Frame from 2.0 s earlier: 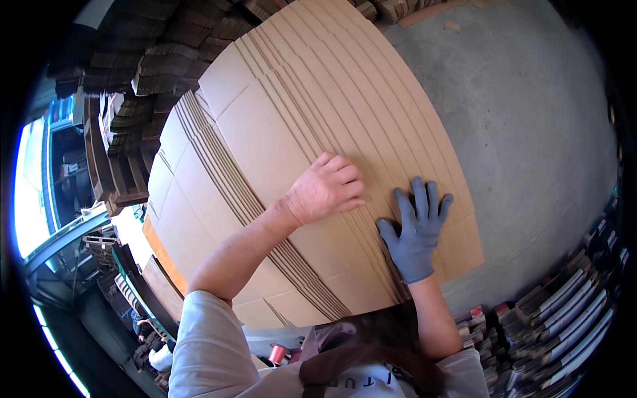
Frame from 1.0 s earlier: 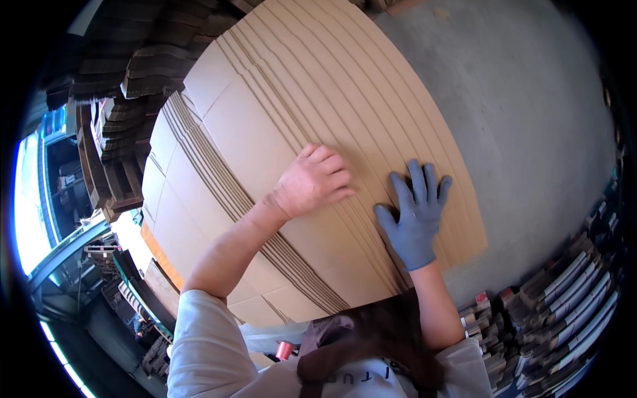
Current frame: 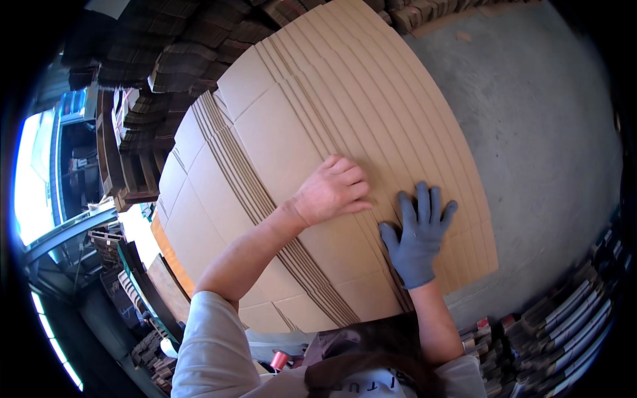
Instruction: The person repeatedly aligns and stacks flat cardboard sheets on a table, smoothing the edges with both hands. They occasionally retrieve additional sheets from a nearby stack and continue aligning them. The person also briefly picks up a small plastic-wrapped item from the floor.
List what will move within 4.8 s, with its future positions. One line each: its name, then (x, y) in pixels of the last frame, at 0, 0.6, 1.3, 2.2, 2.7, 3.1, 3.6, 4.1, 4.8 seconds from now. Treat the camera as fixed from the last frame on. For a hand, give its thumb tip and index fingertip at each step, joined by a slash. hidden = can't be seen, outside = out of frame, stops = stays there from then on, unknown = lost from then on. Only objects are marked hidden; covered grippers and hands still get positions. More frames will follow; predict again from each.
fanned-out bunch of flat cardboard sheets: (366, 144) (363, 135) (358, 130) (362, 145) (376, 159) (367, 150) (367, 150) (372, 158) (367, 154)
left hand: (365, 208)/(360, 194) (347, 133)/(337, 125) (344, 135)/(333, 124) (336, 130)/(331, 120) (364, 216)/(366, 206) (366, 218)/(363, 209) (364, 221)/(363, 211) (363, 221)/(360, 212) (362, 222)/(357, 213)
right hand: (384, 226)/(403, 195) (369, 153)/(383, 122) (369, 156)/(383, 123) (426, 171)/(439, 146) (402, 232)/(418, 203) (388, 233)/(404, 205) (389, 233)/(406, 204) (402, 230)/(416, 203) (382, 239)/(400, 208)

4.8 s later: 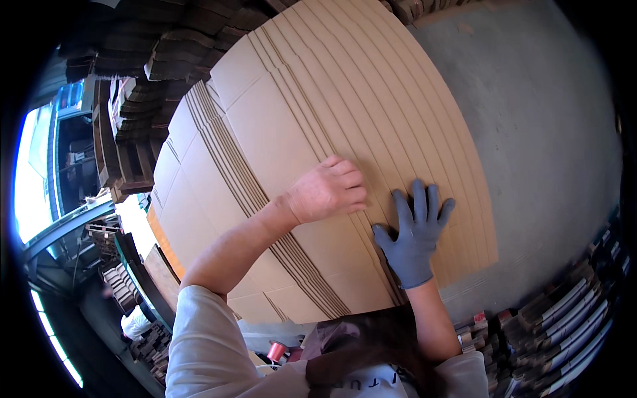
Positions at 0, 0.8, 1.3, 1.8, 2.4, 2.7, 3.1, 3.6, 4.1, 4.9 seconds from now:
fanned-out bunch of flat cardboard sheets: (364, 139) (364, 139) (363, 141) (363, 142) (362, 142) (366, 147) (370, 148) (374, 149) (376, 153) (376, 156)
left hand: (358, 208)/(354, 199) (357, 209)/(350, 199) (355, 211)/(349, 202) (354, 212)/(350, 203) (350, 213)/(345, 203) (352, 211)/(346, 203) (354, 209)/(348, 200) (350, 203)/(345, 192) (353, 197)/(344, 188) (353, 198)/(349, 187)
right hand: (378, 227)/(397, 194) (379, 226)/(398, 194) (379, 226)/(399, 194) (379, 226)/(399, 194) (380, 225)/(400, 192) (403, 235)/(421, 208) (382, 284)/(389, 279) (380, 281)/(383, 272) (381, 279)/(385, 274) (384, 273)/(388, 273)

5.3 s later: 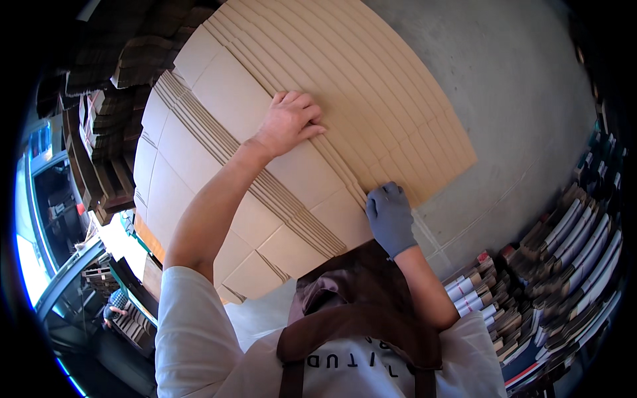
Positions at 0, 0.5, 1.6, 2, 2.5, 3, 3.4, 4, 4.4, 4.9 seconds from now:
fanned-out bunch of flat cardboard sheets: (333, 92) (336, 92) (309, 68) (306, 66) (305, 67) (305, 67) (306, 67) (311, 73) stops
left hand: (321, 131)/(313, 122) (321, 129)/(312, 120) (274, 66)/(267, 61) (276, 66)/(264, 63) (273, 66)/(265, 62) (272, 66)/(263, 62) (268, 63)/(261, 59) (206, 32)/(198, 29) (205, 29)/(205, 23) (214, 29)/(214, 24)
right hand: (369, 201)/(373, 201) (366, 198)/(373, 196) (291, 82)/(293, 57) (293, 84)/(296, 57) (291, 85)/(294, 58) (291, 85)/(293, 57) (291, 82)/(293, 56) (360, 215)/(373, 205) stops

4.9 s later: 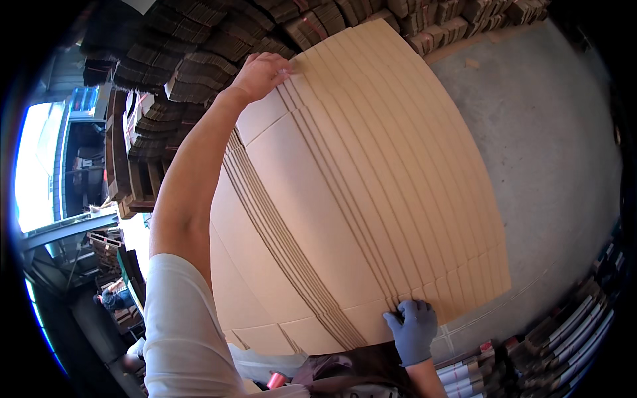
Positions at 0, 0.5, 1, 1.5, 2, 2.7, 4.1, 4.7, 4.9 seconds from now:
fanned-out bunch of flat cardboard sheets: (382, 167) (381, 168) (381, 168) (381, 170) (381, 170) (380, 170) (397, 201) stops
left hand: (285, 76)/(286, 70) (290, 94)/(289, 85) (287, 94)/(289, 91) (285, 93)/(286, 91) (285, 92)/(286, 88) (291, 90)/(290, 86) (346, 229)/(359, 183) (331, 210)/(344, 166) (341, 226)/(354, 183)
right hand: (386, 317)/(401, 311) (385, 317)/(400, 312) (387, 317)/(401, 311) (387, 317)/(401, 312) (388, 316)/(401, 312) (391, 314)/(404, 311) (418, 290)/(418, 283) (427, 359)/(426, 358) (432, 342)/(436, 339)

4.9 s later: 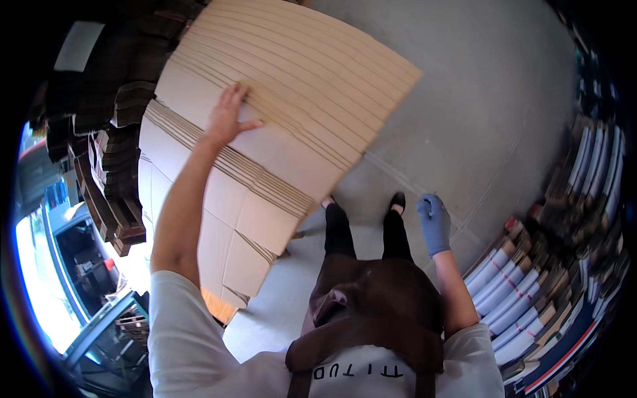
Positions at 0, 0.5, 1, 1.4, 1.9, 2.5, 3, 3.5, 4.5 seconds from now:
fanned-out bunch of flat cardboard sheets: (284, 90) (275, 77) (267, 69) (266, 69) (266, 71) (265, 72) (266, 76) (264, 74) (264, 71)
left hand: (255, 124)/(245, 87) (277, 128)/(254, 91) (269, 119)/(255, 101) (270, 119)/(257, 101) (270, 122)/(256, 104) (265, 124)/(254, 105) (264, 123)/(251, 105) (265, 124)/(251, 107) (264, 124)/(251, 111)
right hand: (419, 202)/(423, 199) (283, 101)/(280, 75) (280, 108)/(276, 81) (281, 109)/(278, 82) (281, 110)/(278, 82) (282, 107)/(277, 82) (279, 111)/(273, 80) (301, 82)/(305, 59) unknown

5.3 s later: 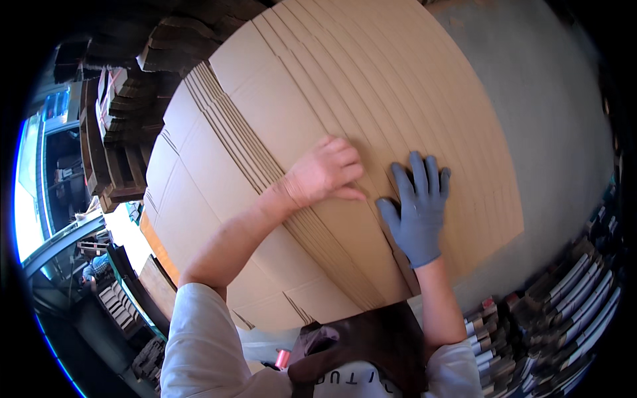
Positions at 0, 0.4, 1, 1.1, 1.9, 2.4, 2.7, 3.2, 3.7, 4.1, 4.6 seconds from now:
thick stack of flat cardboard sheets: (219, 194) (219, 194) (219, 194) (219, 194) (219, 194) (219, 194) (222, 213) (216, 190) (227, 167) (231, 167) (237, 167)
left hand: (357, 202)/(350, 179) (356, 200)/(349, 177) (355, 201)/(349, 178) (359, 196)/(352, 177) outside (284, 181)/(283, 165) (298, 185)/(287, 162) (306, 182)/(285, 176) (334, 177)/(314, 163) (331, 169)/(311, 155) (335, 166)/(315, 149)
right hand: (383, 202)/(397, 167) (382, 201)/(396, 167) (372, 205)/(393, 169) (368, 208)/(389, 171) (369, 201)/(390, 165) (374, 203)/(396, 166) (375, 202)/(397, 165) (371, 203)/(393, 167) (366, 207)/(390, 169) (366, 203)/(389, 165) (368, 197)/(390, 160)

